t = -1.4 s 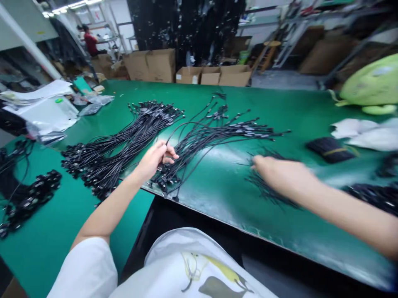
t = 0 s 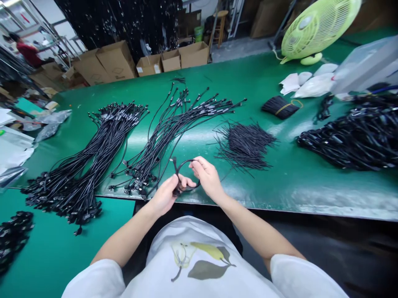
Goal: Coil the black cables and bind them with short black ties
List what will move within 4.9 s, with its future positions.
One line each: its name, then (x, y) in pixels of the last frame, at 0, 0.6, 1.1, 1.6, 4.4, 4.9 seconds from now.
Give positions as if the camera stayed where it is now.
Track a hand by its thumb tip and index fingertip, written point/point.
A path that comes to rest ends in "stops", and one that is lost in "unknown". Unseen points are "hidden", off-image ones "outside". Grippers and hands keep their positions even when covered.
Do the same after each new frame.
black cable with connectors: (185, 172) (191, 180) (195, 188) (205, 188) (206, 207) (197, 193)
left hand: (177, 172)/(181, 184) (180, 177)/(185, 190) (194, 191)/(200, 197) (199, 192)/(198, 202) (205, 206)/(201, 212) (195, 196)/(193, 206)
right hand: (191, 163)/(189, 168) (199, 165)/(193, 170) (201, 162)/(193, 168) (208, 174)/(200, 170) (208, 217)/(206, 201) (256, 169)/(254, 163)

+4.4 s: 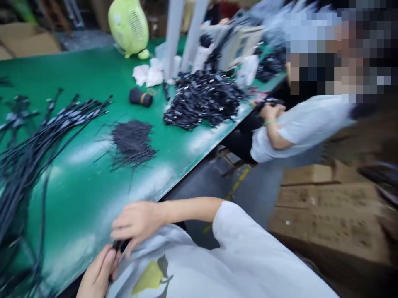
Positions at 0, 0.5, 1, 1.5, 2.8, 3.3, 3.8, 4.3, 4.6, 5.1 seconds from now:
black cable with connectors: (118, 245) (100, 241) (97, 243) (107, 207) (128, 203) (115, 213) (95, 228) (96, 233) (97, 226) (108, 224)
short black twist tie: hidden hidden hidden (130, 172) hidden hidden hidden (101, 231) (98, 234) hidden
left hand: (114, 249)/(118, 254) (96, 249)/(104, 258) (94, 251)/(104, 256) (101, 218)/(109, 202) unknown
right hand: (122, 258)/(118, 236) (146, 165)/(143, 160) (147, 157)/(148, 158) (133, 177)/(134, 177) (114, 227)/(120, 230) (100, 214)/(103, 214) (96, 231)/(104, 232) (104, 226)/(113, 228) (94, 242)/(111, 241) (110, 231)/(106, 216)

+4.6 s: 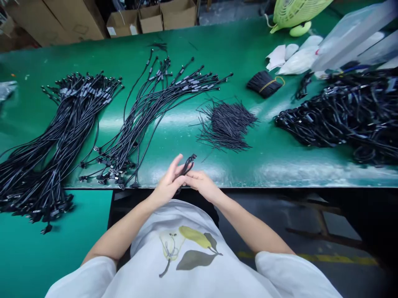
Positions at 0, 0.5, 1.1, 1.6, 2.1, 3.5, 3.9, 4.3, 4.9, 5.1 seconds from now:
black cable with connectors: (187, 168) (191, 172) (261, 137) hidden hidden hidden hidden hidden hidden hidden
black cable with connectors: hidden hidden hidden hidden hidden (57, 84) (137, 161) (207, 140) (186, 93) (170, 118)
left hand: (188, 177)/(187, 158) (188, 172)/(191, 166) (168, 173)/(167, 162) (167, 173)/(167, 163) (87, 166)/(89, 158) (7, 196)/(32, 202) (126, 169)/(136, 165) (118, 172)/(119, 170) (136, 159)/(141, 159) (153, 165)/(162, 157)
right hand: (181, 176)/(186, 184) (195, 177)/(194, 166) (281, 143)/(278, 137) (384, 107)/outside (208, 161)/(200, 153) (85, 108)/(92, 106) (164, 163)/(171, 161) (308, 100)/(303, 98) (258, 133)/(266, 137) (207, 167)/(215, 171)

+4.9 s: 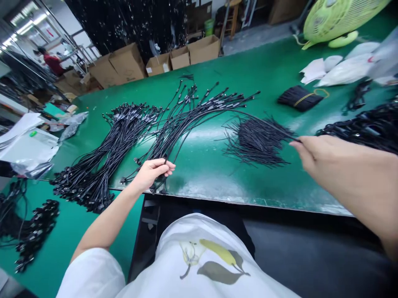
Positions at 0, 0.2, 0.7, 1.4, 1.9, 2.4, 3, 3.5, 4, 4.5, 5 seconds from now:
black cable with connectors: (215, 114) (200, 134) (194, 170) (203, 172) (201, 173) (199, 174) (198, 176) (200, 193) (208, 184) (212, 203) (204, 182)
left hand: (170, 165)/(174, 167) (185, 171)/(192, 166) (174, 176)/(180, 183) (197, 177)/(201, 183) (185, 165)/(190, 179) (187, 168)/(192, 184) (201, 186)/(201, 175) (207, 201)/(208, 210) (206, 186)/(209, 194) (210, 202)/(208, 210) (205, 188)/(204, 198)
right hand: (293, 148)/(304, 153) (237, 179)/(245, 185) (235, 161)/(234, 155) (206, 175)/(208, 174) (209, 163)/(208, 168) (206, 165)/(203, 166) (197, 168)/(195, 171) (194, 169)/(193, 179) (209, 164)/(209, 169) (210, 209)/(214, 204) (266, 135)/(259, 136)

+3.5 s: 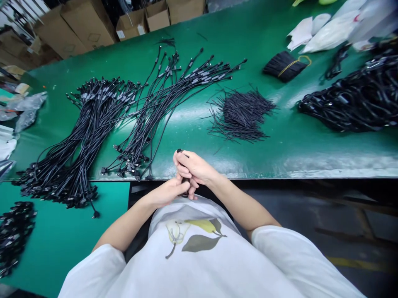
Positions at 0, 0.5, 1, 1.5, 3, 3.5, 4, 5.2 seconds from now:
black cable with connectors: (185, 175) (192, 166) (198, 182) (188, 164) (178, 171) (183, 173) hidden (178, 133)
left hand: (191, 183)/(194, 190) (190, 167)/(194, 176) (196, 182)/(194, 190) (190, 169)/(189, 179) (187, 162)/(187, 164) (191, 166)/(189, 167) (186, 152)/(187, 153) (172, 143)/(189, 154)
right hand: (176, 152)/(177, 163) (192, 145)/(193, 150) (196, 188)/(200, 183) (249, 108)/(242, 110) (191, 163)/(186, 160) unknown

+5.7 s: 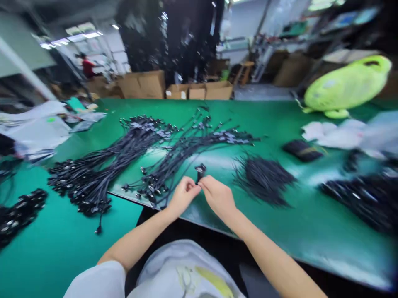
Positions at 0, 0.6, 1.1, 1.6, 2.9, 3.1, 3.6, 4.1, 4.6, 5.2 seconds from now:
black cable with connectors: (200, 173) (219, 189) hidden hidden hidden hidden hidden hidden hidden hidden
black cable with connectors: hidden hidden hidden hidden (192, 143) (178, 161) (200, 199) (187, 174) (202, 192) (201, 193)
left hand: (200, 187)/(200, 186) (218, 197)/(217, 196) (204, 212)/(205, 209) (170, 172)/(170, 169) (148, 173)/(145, 178) (150, 170)/(151, 176) (182, 205)/(188, 213) (154, 177)/(162, 174) (200, 199)/(208, 200) (194, 187)/(197, 194)
right hand: (204, 184)/(202, 190) (213, 197)/(212, 195) outside (282, 173)/(276, 171) (246, 108)/(246, 114) (237, 159)/(243, 161) (220, 187)/(225, 186) (256, 186)/(250, 186) (208, 220)/(214, 232) (204, 189)/(205, 187)

